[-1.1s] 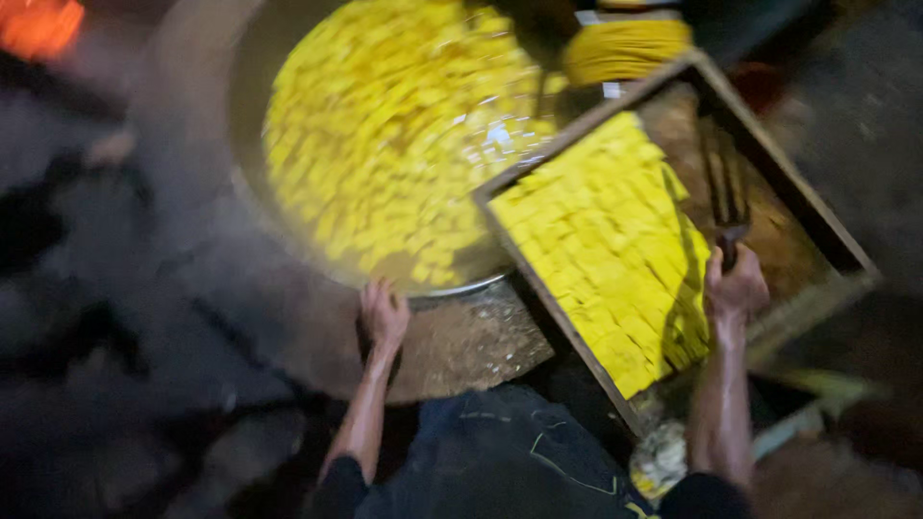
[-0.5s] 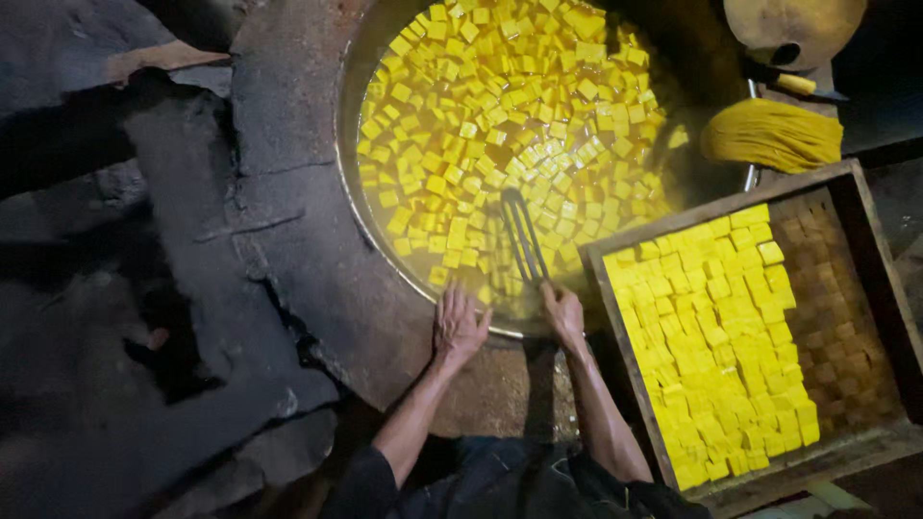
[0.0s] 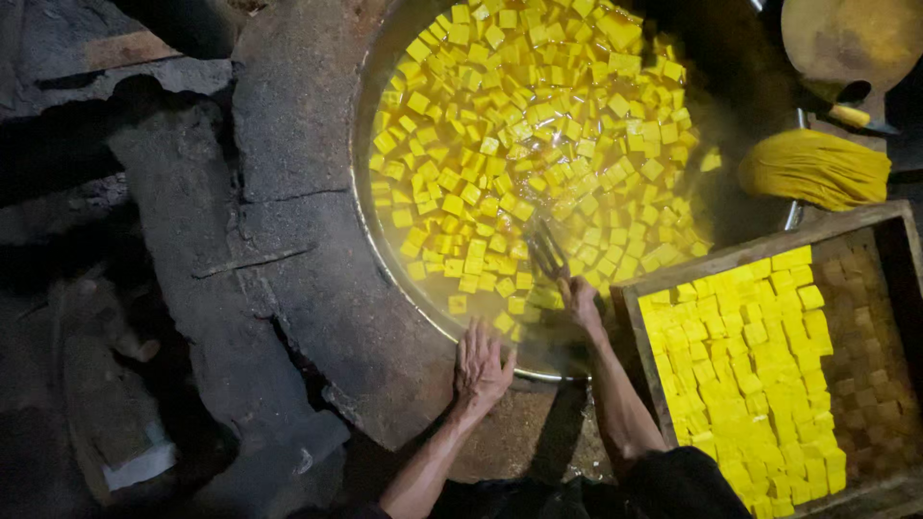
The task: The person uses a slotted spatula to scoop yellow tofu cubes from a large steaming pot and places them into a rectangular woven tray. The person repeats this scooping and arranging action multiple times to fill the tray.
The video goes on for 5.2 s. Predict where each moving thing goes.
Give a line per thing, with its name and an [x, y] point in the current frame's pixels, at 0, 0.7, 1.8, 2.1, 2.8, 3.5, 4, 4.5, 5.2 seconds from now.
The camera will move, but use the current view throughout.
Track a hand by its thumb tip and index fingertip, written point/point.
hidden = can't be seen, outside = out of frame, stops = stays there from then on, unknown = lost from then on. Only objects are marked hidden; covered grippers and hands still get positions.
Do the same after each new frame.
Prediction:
slotted metal spatula: [549, 252] [504, 213] [558, 194] [542, 250] [503, 221] [785, 366] [887, 447] [919, 491] outside
row of yellow tofu cubes: hidden [505, 180] [561, 167] [541, 235] [500, 195] [799, 339] [893, 427] [874, 438] [874, 438]
left hand: [514, 351]/[496, 330] [508, 355]/[497, 330] [510, 351]/[496, 334] [510, 351]/[497, 337] [507, 348]/[495, 321] [515, 345]/[500, 324] [582, 393]/[574, 377] [587, 411]/[581, 400] [839, 488]/[859, 468]
right hand: [549, 266]/[563, 273] [507, 227]/[505, 247] [558, 236]/[554, 246] [550, 288]/[549, 298] [505, 240]/[505, 253] [776, 430]/[776, 425] [879, 504]/[903, 495] outside outside

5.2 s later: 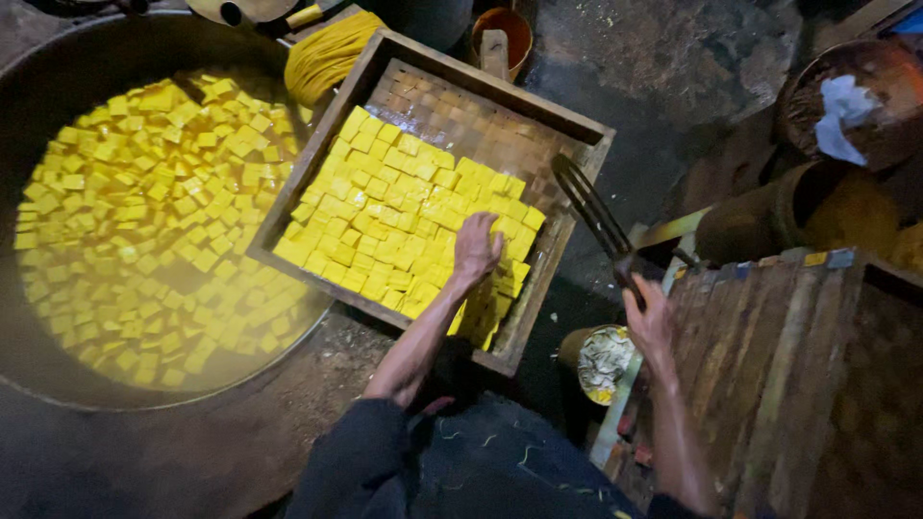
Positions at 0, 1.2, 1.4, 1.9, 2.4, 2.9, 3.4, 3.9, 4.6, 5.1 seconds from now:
slotted metal spatula: [598, 223] [203, 296] [208, 295] [116, 241] [385, 194] [596, 210] [632, 291] [641, 263] [217, 283] [208, 280]
small scoop of yellow tofu: hidden hidden hidden [70, 215] [337, 156] [546, 189] [545, 204] hidden hidden hidden
left hand: [503, 230]/[495, 205] [225, 355]/[198, 352] [236, 355]/[211, 352] [249, 355]/[227, 349] [259, 356]/[238, 345] [398, 258]/[390, 245] [555, 217]/[551, 193] [509, 281]/[507, 255] [217, 366]/[181, 366] [246, 363]/[217, 365]
right hand: [626, 291]/[634, 275] [237, 309]/[266, 316] [219, 304]/[252, 305] [155, 263]/[176, 266] [435, 241]/[439, 237] [630, 246]/[644, 247] [644, 328]/[636, 339] [645, 301]/[640, 315] [280, 299]/[293, 302] [215, 291]/[238, 282]

